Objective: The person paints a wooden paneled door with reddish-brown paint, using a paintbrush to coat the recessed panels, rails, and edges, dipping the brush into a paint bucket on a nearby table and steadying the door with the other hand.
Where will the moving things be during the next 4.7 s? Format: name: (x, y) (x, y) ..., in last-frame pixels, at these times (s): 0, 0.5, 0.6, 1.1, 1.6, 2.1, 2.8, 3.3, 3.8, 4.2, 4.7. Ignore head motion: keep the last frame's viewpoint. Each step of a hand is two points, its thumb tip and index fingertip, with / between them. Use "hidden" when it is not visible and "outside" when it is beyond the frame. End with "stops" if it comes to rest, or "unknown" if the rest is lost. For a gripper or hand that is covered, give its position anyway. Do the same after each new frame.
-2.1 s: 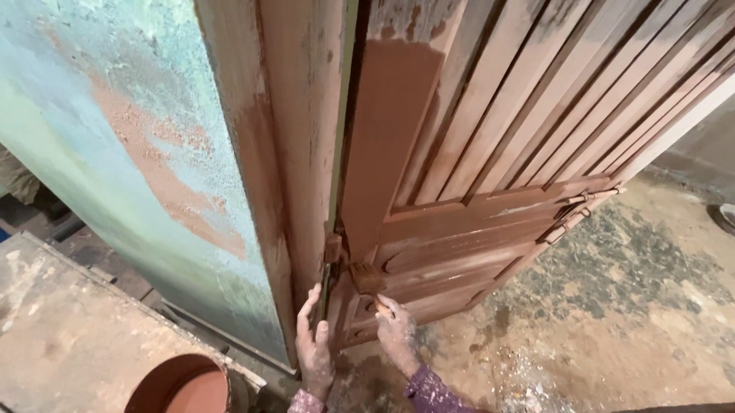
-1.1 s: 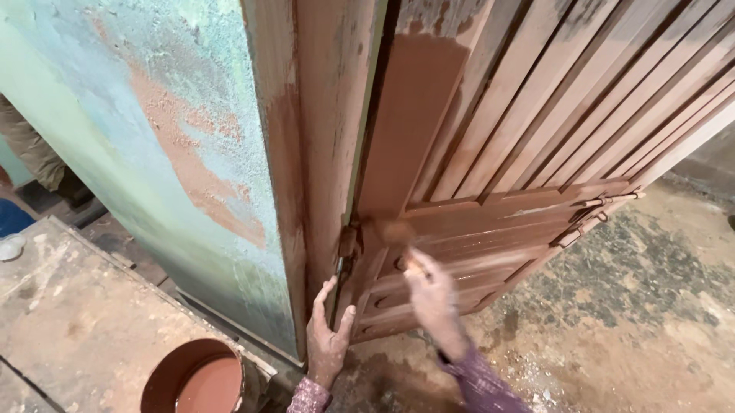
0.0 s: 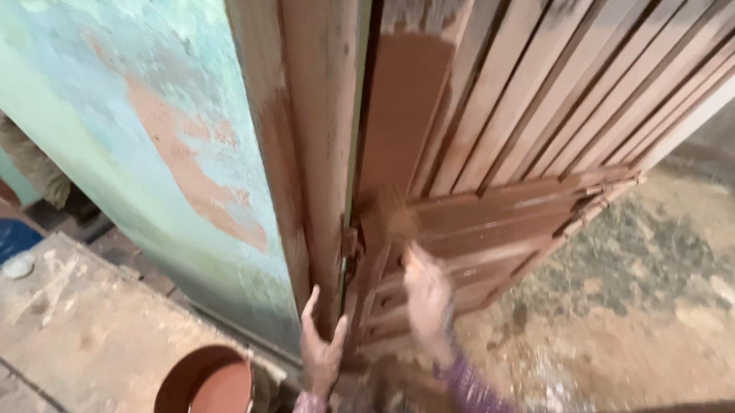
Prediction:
wooden-handled paintbrush: (405, 232) (435, 134) (422, 168) (442, 150) (391, 253) (390, 267) (375, 253) (424, 125) (388, 269) (475, 245) (475, 241)
left hand: (342, 315)/(313, 290) (358, 310)/(328, 281) (361, 311)/(333, 282) (375, 298)/(348, 267) (368, 293)/(352, 265) (360, 307)/(347, 275) (359, 313)/(342, 281) (367, 315)/(352, 285) (368, 305)/(363, 281) (399, 300)/(391, 281) (436, 291)/(421, 270)
right hand: (428, 260)/(419, 260) (440, 212)/(447, 184) (431, 230)/(441, 206) (447, 220)/(452, 195) (400, 279)/(402, 262) (401, 285)/(399, 266) (389, 276)/(387, 253) (438, 194)/(442, 167) (401, 295)/(399, 278) (469, 276)/(474, 262) (475, 276)/(476, 259)

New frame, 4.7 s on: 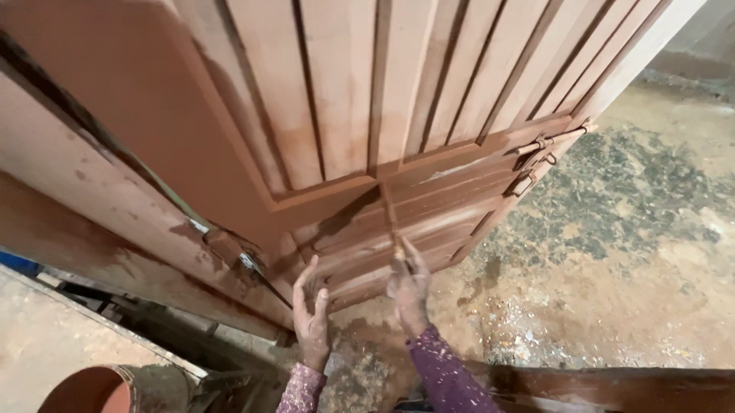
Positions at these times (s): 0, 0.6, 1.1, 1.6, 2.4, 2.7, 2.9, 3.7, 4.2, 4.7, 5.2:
wooden-handled paintbrush: (392, 218) (416, 214) (321, 236) (361, 233) (306, 255) (391, 224) (435, 208) (439, 200) (343, 230) (263, 269) (401, 218)
left hand: (324, 290)/(314, 264) (356, 282)/(344, 262) (303, 296)/(289, 271) (280, 292)/(272, 269) (246, 291)/(234, 272) (300, 278)/(286, 260) (334, 269)/(318, 251) (329, 277)/(310, 263) (257, 293)/(240, 279) (234, 291)/(215, 278) (314, 275)/(295, 258)
right hand: (389, 259)/(396, 238) (423, 246)/(422, 227) (334, 268)/(332, 252) (365, 263)/(368, 243) (317, 284)/(319, 263) (399, 255)/(401, 237) (428, 243)/(433, 226) (422, 243)/(432, 223) (343, 267)/(348, 249) (288, 302)/(290, 284) (403, 255)/(406, 240)

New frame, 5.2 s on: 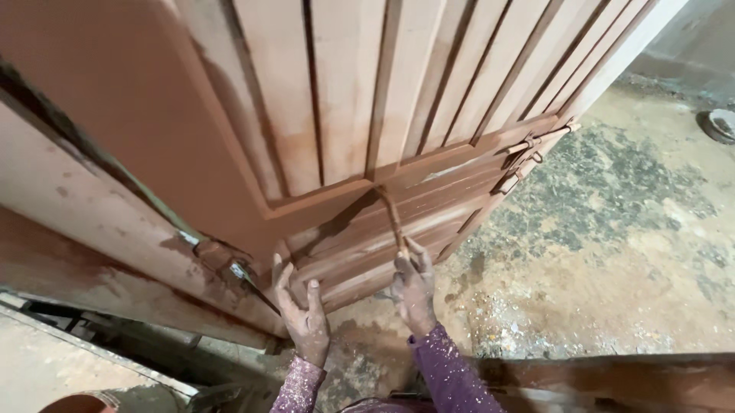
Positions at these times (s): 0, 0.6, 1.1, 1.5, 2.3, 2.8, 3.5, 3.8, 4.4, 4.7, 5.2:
wooden-handled paintbrush: (395, 220) (364, 228) (411, 207) (308, 246) (378, 223) (379, 231) (428, 207) (386, 216) (254, 281) (334, 246) (340, 247)
left hand: (312, 283)/(291, 266) (360, 264)/(337, 246) (362, 267)/(338, 248) (283, 292)/(257, 280) (300, 280)/(283, 262) (347, 275)/(327, 255) (379, 267)/(352, 248) (350, 277)/(320, 263) (266, 298)/(230, 288) (283, 285)/(251, 270) (325, 272)/(300, 256)
right hand: (399, 257)/(401, 241) (383, 265)/(380, 245) (414, 246)/(416, 229) (323, 284)/(323, 266) (382, 267)/(386, 250) (395, 268)/(394, 246) (424, 249)/(427, 227) (393, 253)/(392, 238) (298, 304)/(292, 290) (358, 279)/(352, 262) (374, 283)/(373, 265)

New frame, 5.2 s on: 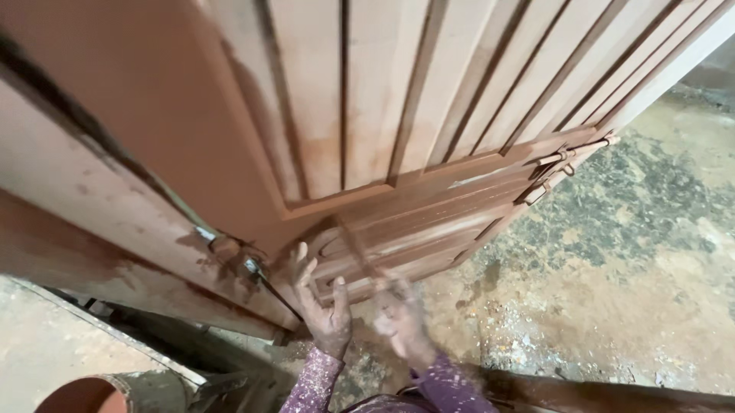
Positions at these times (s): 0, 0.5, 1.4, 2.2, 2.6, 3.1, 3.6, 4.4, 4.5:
wooden-handled paintbrush: (356, 250) (453, 220) (423, 224) (297, 263) (374, 242) (450, 209) (461, 209) (452, 209) (432, 214)
left hand: (339, 277)/(316, 259) (377, 269)/(355, 252) (379, 273)/(356, 259) (275, 304)/(259, 280) (318, 294)/(299, 274) (414, 254)/(392, 232) (420, 261)/(402, 242) (399, 267)/(380, 247) (389, 270)/(370, 249)
right hand: (388, 290)/(388, 270) (456, 261)/(456, 243) (436, 265)/(432, 245) (314, 301)/(314, 285) (384, 284)/(383, 270) (447, 250)/(451, 235) (462, 248)/(464, 230) (451, 252)/(460, 232) (432, 259)/(440, 238)

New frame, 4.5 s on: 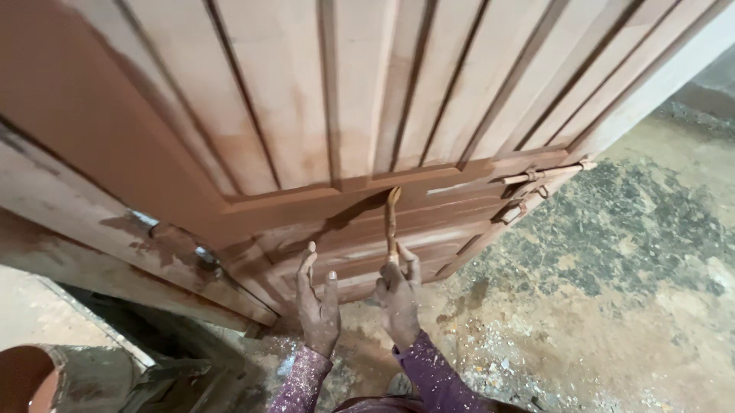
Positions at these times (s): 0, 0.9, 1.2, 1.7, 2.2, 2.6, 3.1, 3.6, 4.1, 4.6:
wooden-handled paintbrush: (392, 224) (277, 255) (377, 239) (361, 240) (445, 221) (372, 235) (262, 256) (379, 228) (283, 250) (413, 231)
left hand: (331, 276)/(315, 252) (230, 284)/(213, 260) (303, 280)/(289, 252) (355, 272)/(342, 247) (384, 268)/(373, 244) (366, 272)/(353, 251) (251, 285)/(235, 265) (267, 267)/(256, 250) (260, 271)/(249, 255) (318, 274)/(307, 257)
right hand: (386, 269)/(397, 249) (285, 289)/(292, 270) (373, 274)/(379, 254) (370, 280)/(373, 260) (434, 262)/(442, 245) (381, 273)/(380, 254) (277, 289)/(277, 274) (385, 268)/(389, 247) (300, 295)/(305, 270) (422, 265)/(419, 247)

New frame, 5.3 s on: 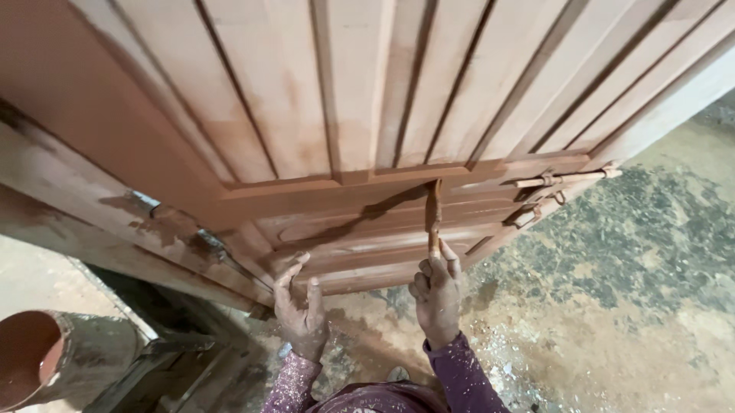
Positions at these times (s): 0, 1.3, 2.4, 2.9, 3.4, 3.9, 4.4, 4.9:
wooden-handled paintbrush: (434, 219) (432, 231) (433, 228) (453, 228) (407, 232) (366, 232) (245, 248) (439, 224)
left hand: (312, 280)/(300, 264) (290, 271)/(284, 251) (384, 273)/(375, 255) (394, 262)/(385, 243) (382, 254)/(373, 236) (331, 256)/(318, 238) (244, 282)/(227, 272) (316, 269)/(302, 254)
right hand: (434, 258)/(437, 240) (423, 265)/(427, 247) (431, 270)/(436, 253) (446, 268)/(451, 251) (420, 271)/(422, 253) (374, 271)/(377, 254) (272, 278)/(270, 265) (441, 263)/(444, 245)

